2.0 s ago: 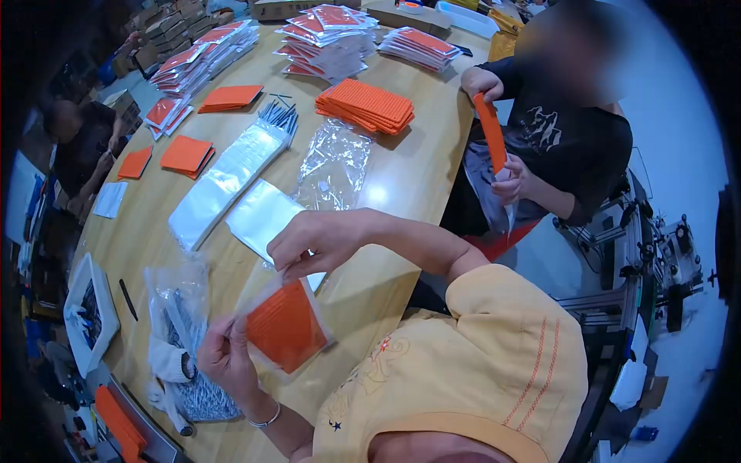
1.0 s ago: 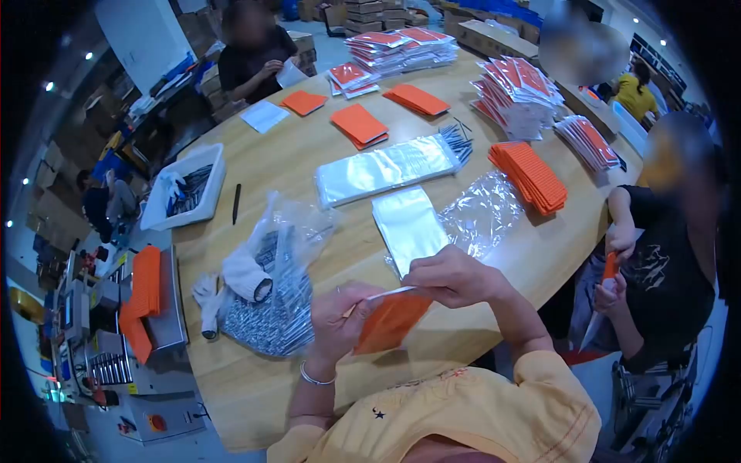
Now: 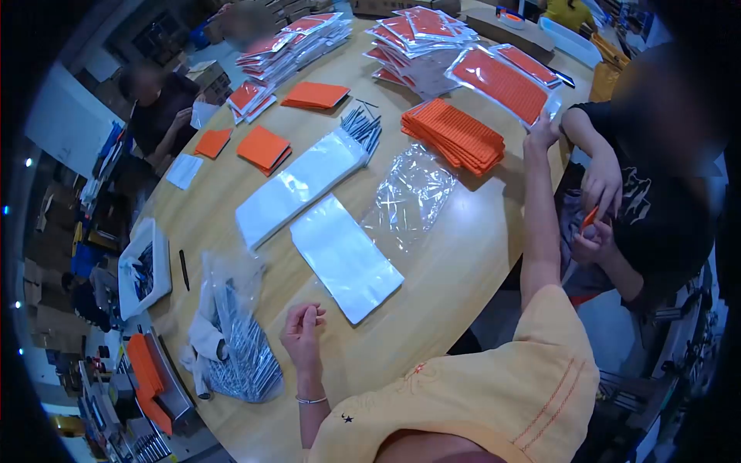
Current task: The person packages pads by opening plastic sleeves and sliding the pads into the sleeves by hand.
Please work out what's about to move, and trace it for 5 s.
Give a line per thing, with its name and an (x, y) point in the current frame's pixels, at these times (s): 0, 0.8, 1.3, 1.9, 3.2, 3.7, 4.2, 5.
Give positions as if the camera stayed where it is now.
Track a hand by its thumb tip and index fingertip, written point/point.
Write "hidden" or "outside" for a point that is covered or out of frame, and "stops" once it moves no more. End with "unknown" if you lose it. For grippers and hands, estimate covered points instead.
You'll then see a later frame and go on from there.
orange pad in plastic sleeve: (501, 84) (505, 107) stops
left hand: (312, 310)/(316, 306) (291, 298)/(296, 296) (294, 295)/(298, 293) (298, 297)/(302, 293) unknown
right hand: (538, 106)/(533, 105) (234, 61)/(229, 59) (183, 128)/(174, 129) (328, 314)/(324, 310) unknown

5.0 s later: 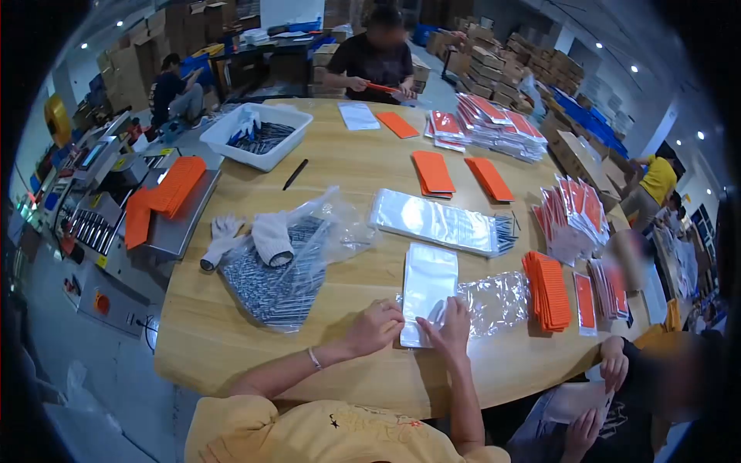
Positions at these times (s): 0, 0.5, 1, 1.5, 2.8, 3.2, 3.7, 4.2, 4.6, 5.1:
clear plastic sleeve with white back: (430, 289) (439, 295) (439, 298) (441, 296) (454, 272) (444, 280) (458, 303) (453, 296) (451, 287) (447, 271)
left hand: (401, 326)/(402, 318) (417, 328)/(418, 308) (422, 330)/(424, 313) (423, 335)/(425, 324) (422, 297)/(420, 294) (431, 311)/(426, 306) (434, 305)/(435, 302) (430, 303)/(428, 303) (425, 302)/(424, 303) (422, 297)/(417, 300)
right hand: (424, 317)/(449, 300) (449, 316)/(459, 316) (463, 311)/(464, 315) (461, 311)/(462, 312) (454, 298)/(454, 295) (440, 303)/(439, 306) (437, 312)/(440, 319) (433, 314)/(436, 321) (430, 312)/(435, 316) (426, 305)/(431, 308)

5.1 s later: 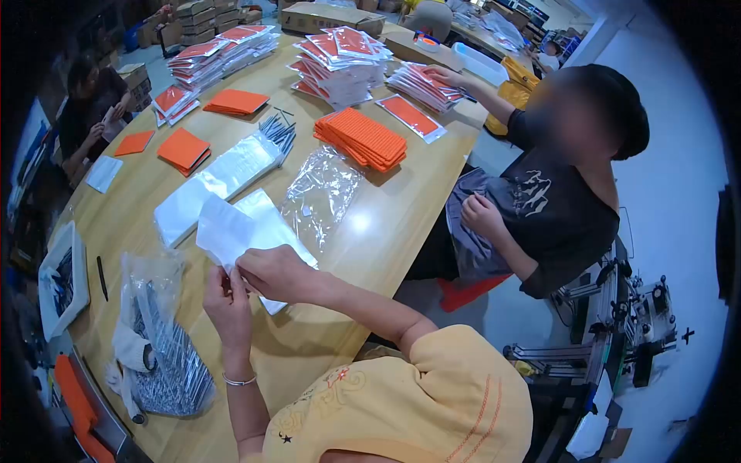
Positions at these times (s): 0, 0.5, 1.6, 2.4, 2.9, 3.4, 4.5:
clear plastic sleeve with white back: (228, 231) (216, 241) (213, 250) (183, 247) (175, 237) (175, 258) (199, 285)
left hand: (235, 273)/(236, 278) (228, 277)/(228, 283) (232, 271)/(231, 269) (216, 275)/(201, 268) (190, 279)/(177, 280) (196, 279)/(186, 271) (239, 307)/(229, 260)
right hand: (246, 273)/(251, 271) (238, 275)/(239, 274) (240, 264)/(241, 264) (220, 267)/(212, 259) (208, 269)/(197, 265) (202, 319)/(185, 301) (259, 355)/(210, 311)

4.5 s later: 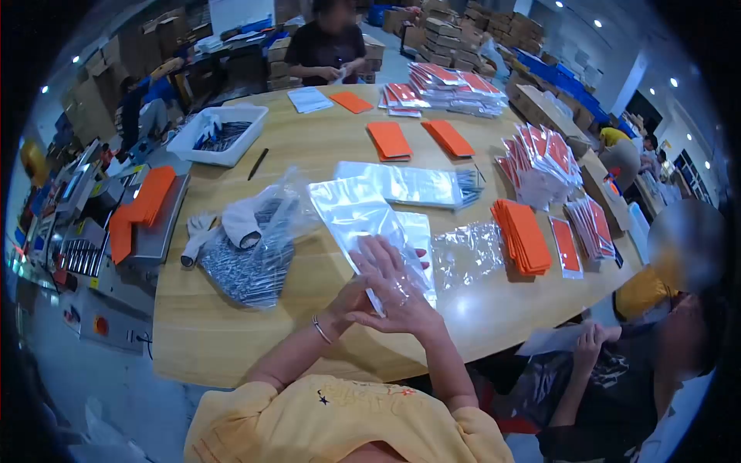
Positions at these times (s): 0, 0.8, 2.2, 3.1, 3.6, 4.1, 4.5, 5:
clear plastic sleeve with white back: (361, 231) (347, 196) (328, 204) (330, 232) (365, 249) (372, 257) (372, 275) (379, 306)
orange ribbed pad: (524, 235) (519, 231) (386, 282) (363, 297) (373, 333) (370, 332) (375, 333) (380, 339)
left hand: (379, 268)/(394, 237) (344, 199)/(373, 182) (351, 234)/(377, 214) (343, 280)/(349, 275) (347, 285)/(357, 287) (330, 289)/(341, 294) (340, 317)/(346, 327) (350, 349)/(351, 357)
right hand: (348, 311)/(353, 253) (517, 240)/(535, 232) (386, 316)/(406, 277) (358, 326)/(386, 292) (396, 290)/(392, 288) (393, 300)/(392, 302) (405, 315)/(404, 317) (413, 351)/(412, 356)

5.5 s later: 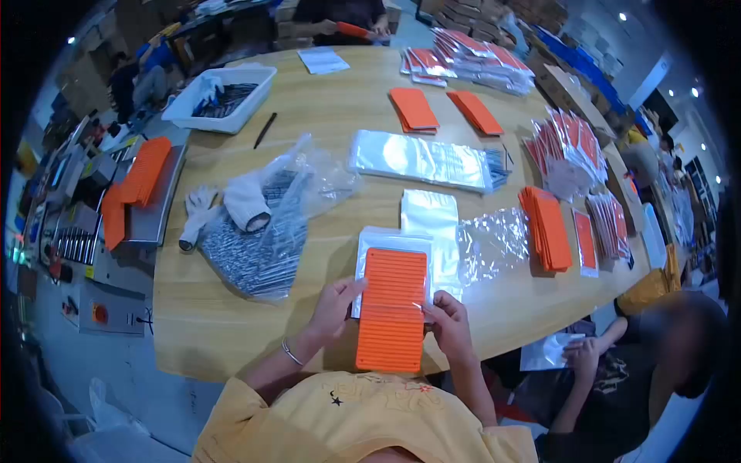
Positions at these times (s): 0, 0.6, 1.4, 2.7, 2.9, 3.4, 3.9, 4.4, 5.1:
clear plastic sleeve with white back: (394, 273) (401, 294) (385, 311) (377, 323) (371, 323) (356, 300) (347, 275) (355, 251) (339, 264)
orange ribbed pad: (391, 309) (396, 327) (386, 324) (379, 327) (372, 327) (355, 302) (345, 271) (350, 250) (355, 270)
left hand: (363, 289)/(371, 291) (365, 325)/(370, 338) (350, 304)/(355, 311) (351, 322)/(358, 324) (344, 308)/(354, 306) (339, 274)/(345, 265) (320, 242)/(329, 236) (311, 237)/(328, 230) (362, 273)/(361, 258)
right hand: (429, 308)/(425, 312) (433, 331)/(429, 343) (421, 308)/(412, 310) (418, 337)/(419, 360) (407, 343)/(411, 362) (405, 328)/(397, 335) (416, 307)/(411, 317) (418, 284)/(418, 296) (406, 277)/(417, 280)

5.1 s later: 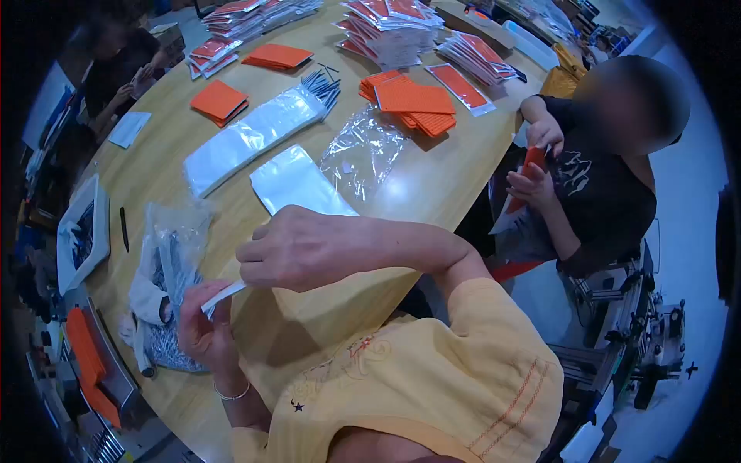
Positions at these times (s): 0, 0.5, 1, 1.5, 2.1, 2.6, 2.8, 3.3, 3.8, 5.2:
clear plastic sleeve with white back: (226, 296) (257, 298) (250, 295) (262, 270) (269, 236) (443, 55) (459, 75) (455, 80) stops
orange ribbed pad: (250, 285) (260, 300) (252, 299) (262, 272) (270, 240) (442, 56) (458, 73) (454, 78) stops
clear plastic sleeve with white back: (299, 188) (299, 188) (299, 188) (299, 188) (299, 188) (299, 188) (299, 188) (299, 188) (299, 188) (294, 220)
left hand: (228, 298)/(216, 289) (236, 294)/(230, 289) (217, 292)/(220, 287) (213, 247)/(221, 247) (254, 174)/(256, 188) (285, 235)/(281, 224) (303, 244)/(296, 225) (301, 235)/(297, 216) (303, 233)/(300, 227) (264, 252)/(260, 248)
right hand: (268, 268)/(272, 266) (261, 268)/(277, 260) (257, 264)/(271, 255) (249, 240)/(259, 236) (287, 200)/(284, 200) (481, 76)/(477, 81) (484, 72)/(486, 76) outside (298, 213)/(288, 203) (276, 204)/(272, 189)

